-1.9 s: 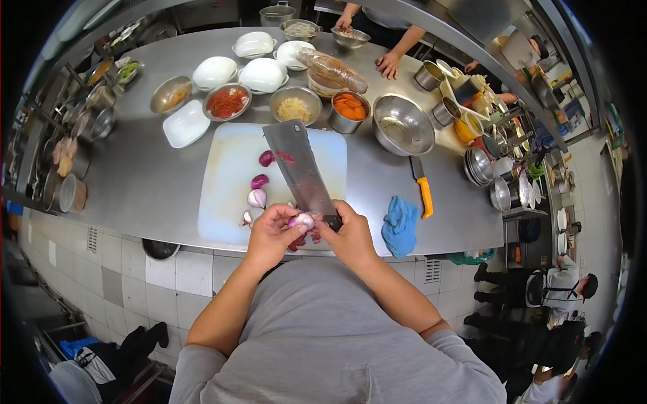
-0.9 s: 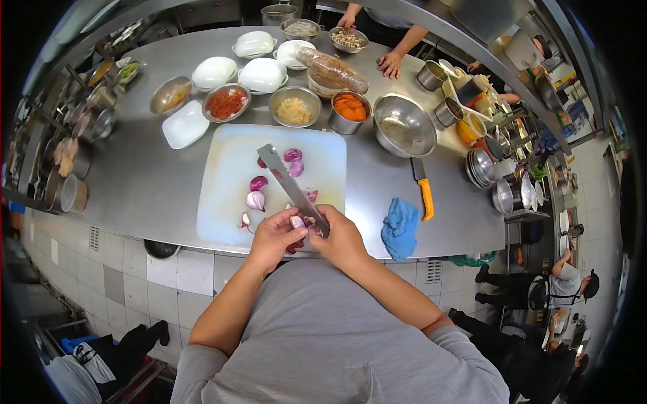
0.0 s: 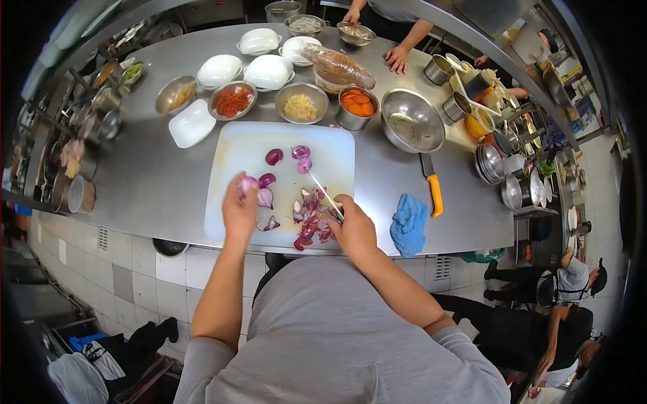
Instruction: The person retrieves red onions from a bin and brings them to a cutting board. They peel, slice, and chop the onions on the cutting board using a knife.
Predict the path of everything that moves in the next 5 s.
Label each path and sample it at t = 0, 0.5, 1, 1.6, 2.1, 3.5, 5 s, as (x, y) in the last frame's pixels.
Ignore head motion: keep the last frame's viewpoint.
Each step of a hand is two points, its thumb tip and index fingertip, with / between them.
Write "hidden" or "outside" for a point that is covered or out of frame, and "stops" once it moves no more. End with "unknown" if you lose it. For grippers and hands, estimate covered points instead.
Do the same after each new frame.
steel cleaver with black handle: (323, 193) (311, 180) (264, 215) (239, 218) (249, 220) (244, 227) (321, 169)
red onion half: (266, 198) (268, 203) (229, 224) (225, 226) (233, 231) (229, 231) (310, 220)
left hand: (257, 188)/(252, 175) (272, 205)/(267, 190) (228, 221)/(223, 211) (229, 224)/(223, 215) (231, 239)/(233, 226) (230, 227)/(225, 221) (315, 227)/(308, 206)
right hand: (328, 218)/(338, 198) (329, 216)/(333, 205) (295, 238)/(298, 227) (266, 238)/(275, 230) (276, 238)/(285, 231) (273, 243)/(281, 237) (324, 217)/(329, 207)

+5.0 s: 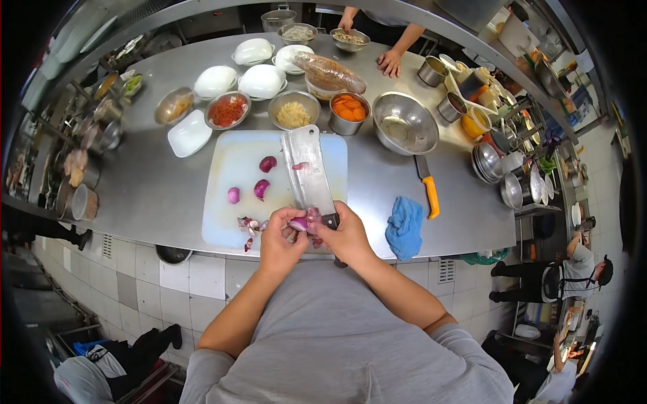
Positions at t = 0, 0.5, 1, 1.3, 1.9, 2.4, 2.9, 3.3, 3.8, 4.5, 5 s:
steel cleaver with black handle: (308, 174) (309, 178) (307, 177) (317, 172) (296, 186) (306, 179) (320, 174) (334, 171) (356, 209) (320, 215) (484, 253)
red onion half: (299, 223) (308, 227) (307, 228) (306, 228) (305, 232) (299, 238) (257, 222) (214, 225) stops
pile of onion peels: (307, 218) (307, 218) (307, 218) (307, 218) (307, 218) (307, 218) (307, 218) (307, 218) (321, 221) (316, 211) (487, 238)
left hand: (305, 231)/(297, 210) (300, 222)/(301, 215) (300, 222)/(303, 215) (299, 222)/(301, 215) (304, 230)/(301, 217) (294, 242)/(295, 209) (260, 226)/(253, 208) (259, 233)/(227, 216) (333, 244)/(303, 198) (322, 211)/(316, 196) (490, 237)/(493, 223)
right hand: (312, 221)/(317, 211) (314, 220)/(317, 212) (314, 221)/(317, 211) (322, 219)/(326, 207) (314, 230)/(316, 213) (317, 226)/(319, 212) (324, 217)/(331, 204) (344, 208)/(348, 201) (373, 228)/(372, 237) (334, 243)/(338, 248) (477, 272)/(474, 273)

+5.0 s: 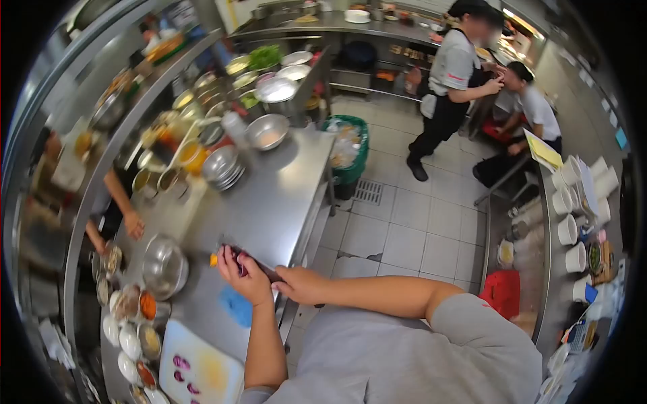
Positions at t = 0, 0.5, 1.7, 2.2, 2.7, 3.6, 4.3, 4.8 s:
steel cleaver with black handle: (257, 267) (377, 145) (354, 91) (340, 149) (259, 250) (198, 345) (192, 353) (187, 371)
red onion half: (178, 361) (178, 361) (178, 361) (178, 361) (178, 361) (178, 361) (189, 363) (198, 365)
pile of onion peels: (240, 262) (373, 120) hidden hidden hidden hidden hidden hidden
blue cloth: (236, 304) (236, 304) (236, 304) (236, 304) (233, 292) stops
left hand: (240, 255)/(228, 246) (373, 130)/(367, 115) (335, 109)/(327, 107) (299, 283)/(291, 285) (242, 313)/(227, 308) (182, 382)/(174, 376) (188, 363)/(180, 359) (193, 371)/(188, 368)
right hand: (273, 286)/(282, 279) (379, 172)/(385, 170) (363, 105)/(365, 107) (358, 164)/(359, 163) (287, 266)/(288, 265) (215, 342)/(213, 334) (213, 359)/(211, 351) (205, 372)/(204, 364)

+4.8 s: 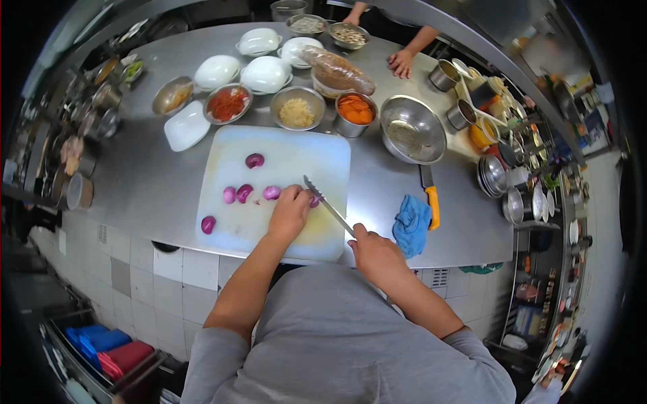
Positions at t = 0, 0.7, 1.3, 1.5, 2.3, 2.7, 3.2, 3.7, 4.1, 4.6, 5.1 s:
steel cleaver with black handle: (328, 205) (317, 196) (314, 194) (313, 193) (312, 193) (314, 198) (314, 199) (317, 196) (322, 195) (319, 200) (309, 207)
small pale red onion: (272, 192) (272, 192) (272, 192) (272, 192) (272, 192) (285, 197) (293, 206) hidden hidden hidden (299, 209)
left hand: (308, 200)/(310, 192) (306, 201)/(308, 195) (305, 201)/(307, 195) (304, 201)/(307, 194) (304, 202)/(305, 196) (284, 200)/(279, 188) (297, 213)/(294, 203) (304, 207)/(300, 196) (308, 209)/(307, 200) (293, 212)/(289, 203) (295, 210)/(296, 203)
right hand: (351, 239)/(359, 235) (341, 229)/(350, 224) (337, 226)/(346, 220) (335, 225)/(343, 220) (333, 223)/(343, 218) (337, 229)/(346, 223) (338, 233)/(347, 228) (336, 229)/(344, 222) (340, 227)/(350, 225) (343, 235)/(348, 226) (331, 237)/(339, 232)

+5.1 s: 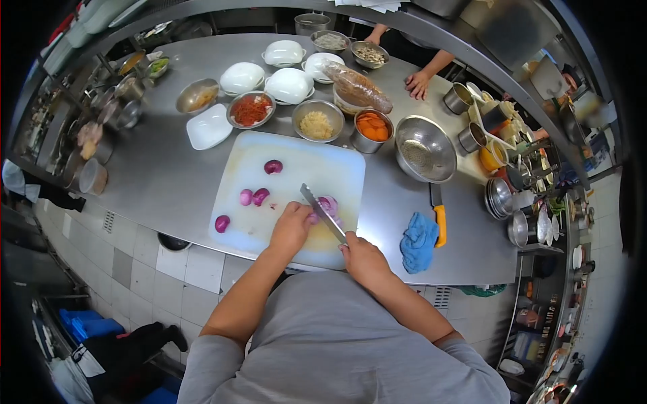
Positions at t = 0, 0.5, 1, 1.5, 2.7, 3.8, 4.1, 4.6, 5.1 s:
red onion half: (261, 196) (261, 196) (261, 196) (261, 196) (261, 196) (261, 196) (276, 205) (303, 222) (304, 221)
left hand: (310, 216)/(311, 210) (305, 215)/(309, 213) (306, 217)/(309, 213) (305, 216)/(307, 213) (302, 218)/(305, 211) (305, 219)/(307, 213) (274, 199)/(271, 186) (296, 221)/(304, 212) (298, 221)/(301, 214)

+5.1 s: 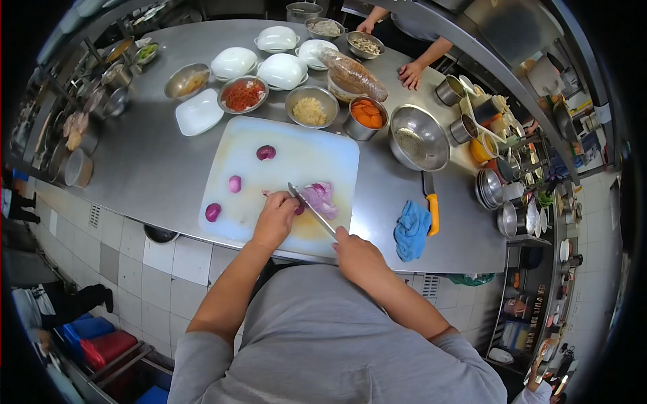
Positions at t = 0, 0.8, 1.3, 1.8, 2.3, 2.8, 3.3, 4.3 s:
steel cleaver with black handle: (312, 211) (310, 209) (307, 208) (301, 209) (305, 202) (314, 204) (322, 198) (316, 206)
left hand: (293, 208)/(296, 201) (292, 208)/(295, 201) (291, 207)/(293, 201) (289, 206)/(290, 201) (293, 211)/(291, 198) (292, 210)/(293, 201) (295, 201)/(299, 192) (265, 193)/(265, 190)
right hand: (336, 244)/(345, 239) (332, 241)/(341, 237) (329, 239)/(337, 235) (324, 241)/(333, 237) (325, 236)/(333, 231) (333, 237)/(343, 233) (339, 233)/(347, 230) (337, 239)/(346, 236)

